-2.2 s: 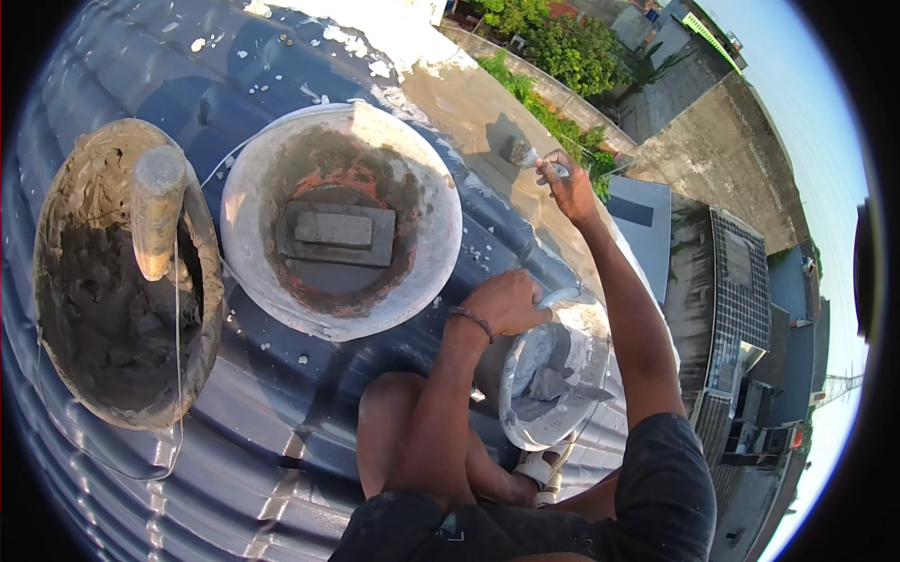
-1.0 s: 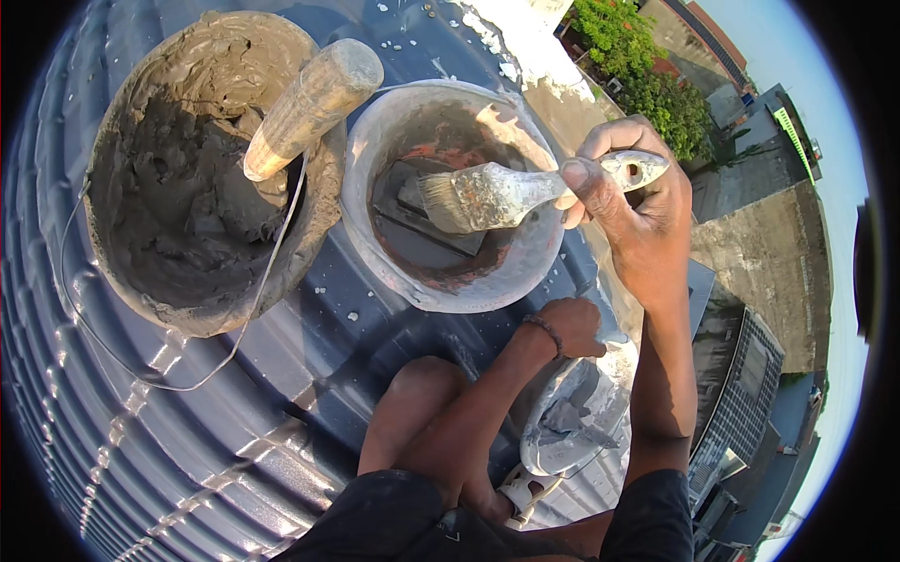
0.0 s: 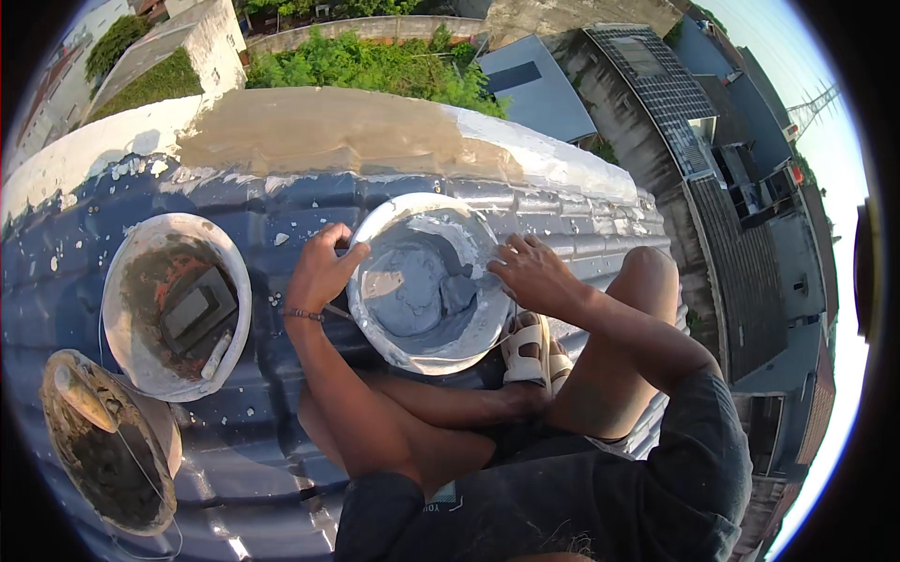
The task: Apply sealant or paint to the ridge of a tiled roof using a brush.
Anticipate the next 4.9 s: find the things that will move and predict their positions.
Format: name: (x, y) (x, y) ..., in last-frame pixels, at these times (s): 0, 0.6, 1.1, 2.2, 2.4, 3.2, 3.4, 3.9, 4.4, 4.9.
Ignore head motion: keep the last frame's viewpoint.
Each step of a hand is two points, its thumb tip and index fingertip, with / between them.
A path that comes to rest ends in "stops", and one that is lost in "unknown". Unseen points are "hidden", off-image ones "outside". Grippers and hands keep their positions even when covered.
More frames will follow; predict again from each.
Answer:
left hand: (364, 248)/(347, 247) (356, 247)/(344, 250) (353, 246)/(337, 259) (363, 243)/(349, 232) (364, 243)/(348, 231) (365, 243)/(348, 230) (363, 244)/(347, 231) (365, 242)/(350, 229) (365, 242)/(349, 228) (355, 228)/(344, 224)
right hand: (508, 288)/(496, 268) (486, 311)/(474, 273) (511, 357)/(499, 321) (523, 269)/(542, 247) (497, 260)/(508, 238) (501, 243)/(500, 240) (509, 234)/(507, 229) (526, 227)/(511, 224) (521, 208)/(505, 207) (497, 216)/(511, 208)

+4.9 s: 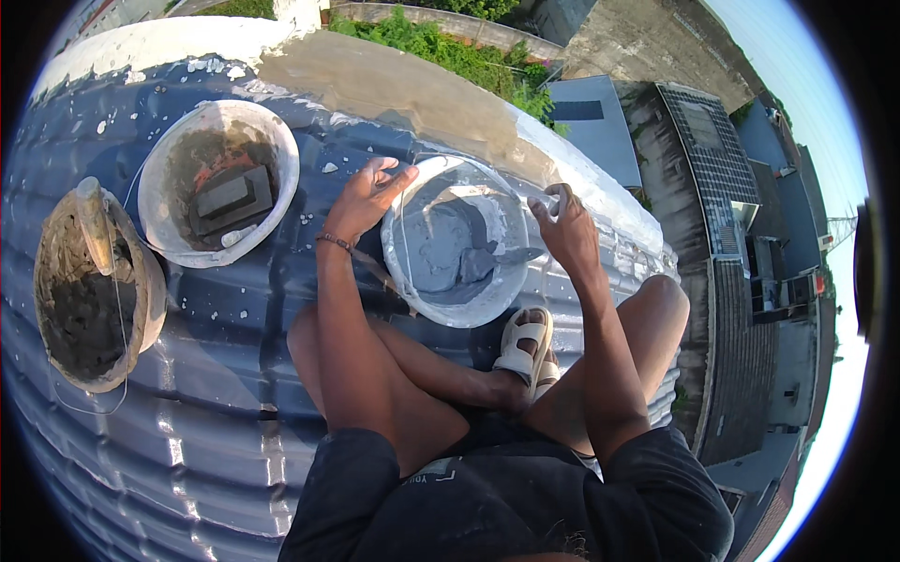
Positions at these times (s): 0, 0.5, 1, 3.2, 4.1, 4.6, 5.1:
gray-coated putty knife: (495, 261) (469, 255) (486, 237) (473, 250) stops
white bucket of gray sealant: (456, 242) (453, 241) (453, 242) (445, 231) stops
left hand: (407, 169)/(395, 167) (417, 184)/(400, 169) (421, 183)/(402, 169) (424, 189)/(420, 166) stops
right hand: (534, 200)/(547, 199) (466, 244)/(478, 230) (517, 223)/(519, 225) unknown

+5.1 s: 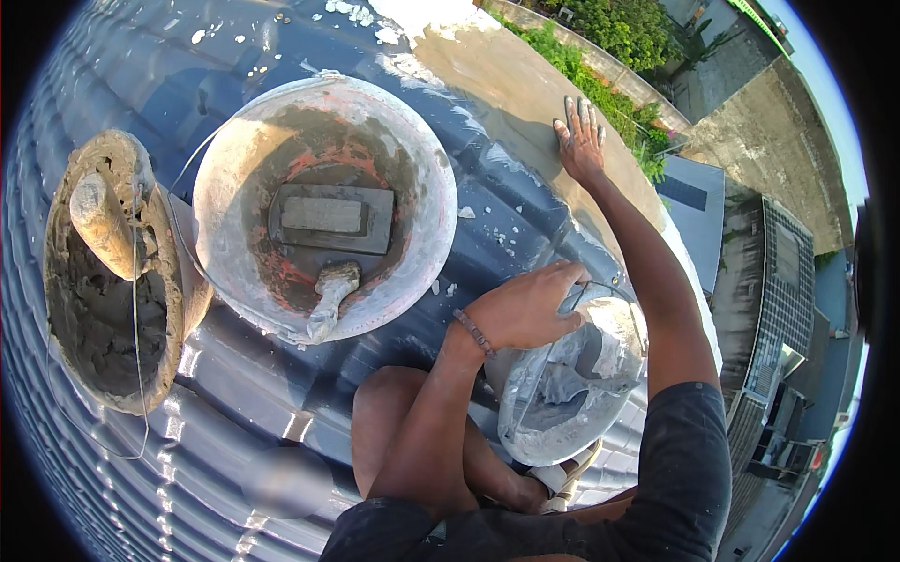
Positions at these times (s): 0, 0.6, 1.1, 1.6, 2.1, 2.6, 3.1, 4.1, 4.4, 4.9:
gray-coated putty knife: (579, 385) (579, 385) (588, 387) (582, 388) (609, 396) (646, 361) (667, 262) (680, 306) (661, 296) (678, 309)
white bucket of gray sealant: (568, 375) (568, 375) (572, 378) (572, 375) (573, 376) (575, 376) (581, 376) stops
left hand: (581, 319)/(579, 279) (580, 316)/(580, 279) (575, 311)/(569, 274) (567, 302)/(562, 271) (571, 305)/(565, 275) (571, 306)/(563, 273) (572, 311)/(565, 279) stops
right hand: (555, 124)/(570, 98) (669, 256)/(669, 270) (617, 376)/(635, 373) (608, 382)/(625, 378) (635, 393)/(623, 389) (690, 366)/(675, 365) (686, 281)/(678, 275) (673, 310)/(675, 308) (673, 311)/(665, 306) (675, 314)/(675, 311)

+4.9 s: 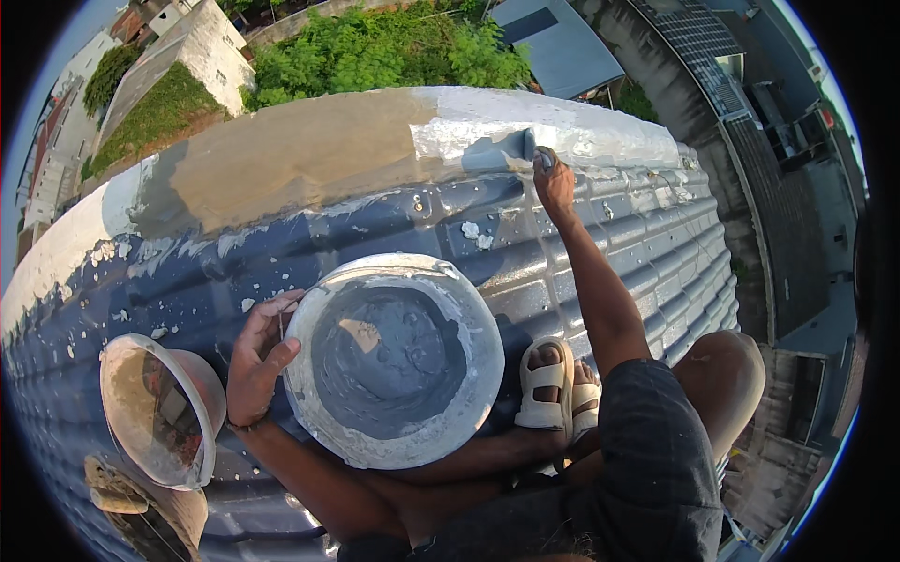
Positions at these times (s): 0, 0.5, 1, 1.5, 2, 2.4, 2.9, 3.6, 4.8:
gray-coated putty knife: (533, 148) (537, 147) (465, 157) (457, 155) (501, 134) (435, 126) (468, 101) (591, 132) (326, 126)
white bucket of gray sealant: (394, 361) (389, 364) (382, 370) (379, 372) (380, 371) (382, 371) (386, 367) (392, 358) (374, 376)
left hand: (299, 345)/(295, 303) (299, 343)/(297, 300) (301, 342)/(302, 301) (301, 340)/(302, 300) (304, 337)/(303, 298) (303, 339)/(301, 300) (301, 343)/(300, 300) (296, 344)/(290, 308) (309, 328)/(304, 299)
right hand: (538, 154)/(539, 149) (533, 148)/(536, 146) (490, 148)/(483, 149) (472, 179)/(471, 163) (504, 140)/(509, 137) (471, 113)/(462, 115) (468, 99)/(476, 97) (596, 122)/(600, 123) (338, 129)/(342, 114)

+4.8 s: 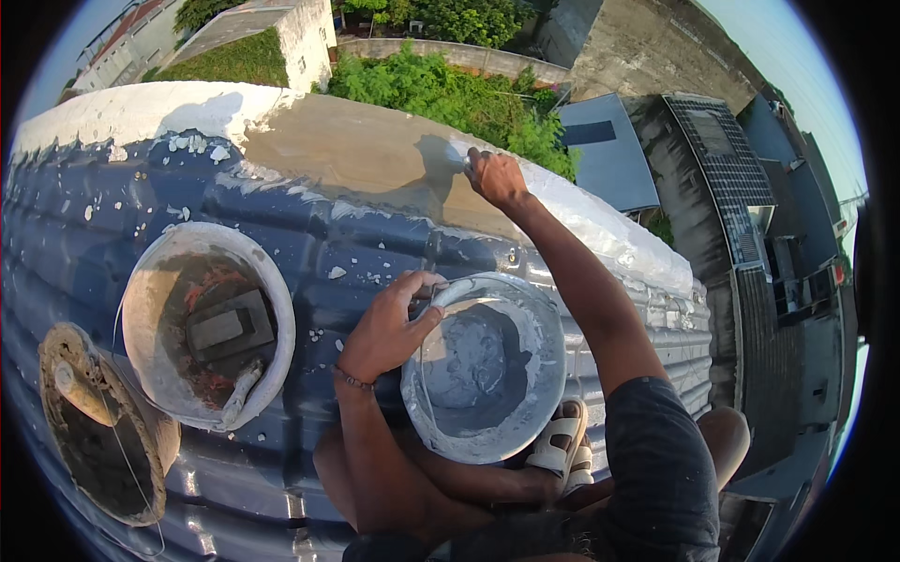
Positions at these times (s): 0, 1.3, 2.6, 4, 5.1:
gray-coated putty knife: (464, 160) (573, 203) (476, 121) (578, 184) (430, 109)
right hand: (474, 167)/(480, 157) (611, 193)/(604, 200) (530, 124)/(517, 127) (585, 162)/(593, 166) (431, 106)/(444, 103)

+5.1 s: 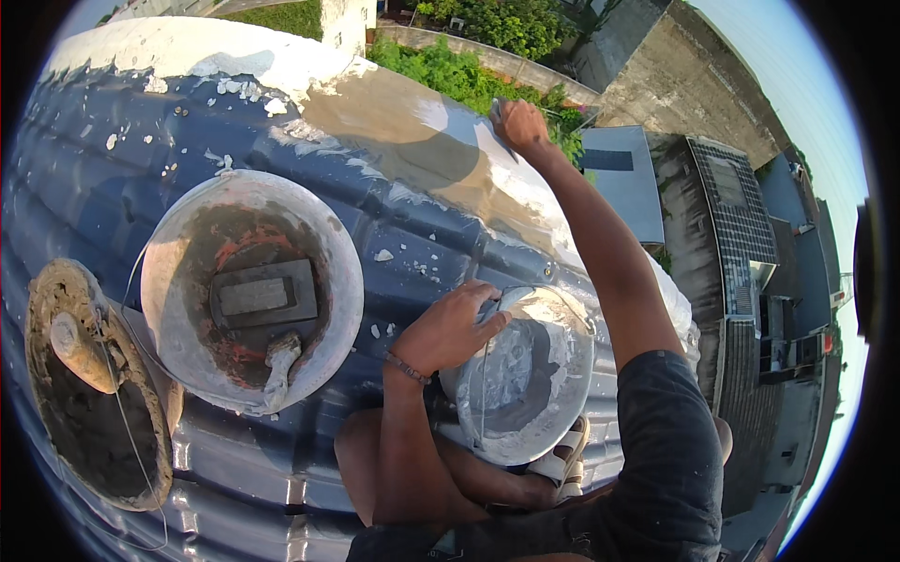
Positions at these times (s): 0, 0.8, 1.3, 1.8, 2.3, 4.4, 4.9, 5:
gray-coated putty knife: (496, 112) (570, 205) (571, 234) (637, 230) (625, 223) (555, 362) (535, 136) (493, 130)
white bucket of gray sealant: (520, 375) (523, 375) (528, 373) (533, 369) (542, 361) (520, 376) stops
right hand: (499, 110)/(510, 110) (573, 203)/(578, 196) (597, 237)/(590, 236) (640, 229)/(644, 229) (652, 223)/(642, 226) (600, 347)/(585, 357) (599, 157)/(581, 151) (541, 133)/(529, 131)

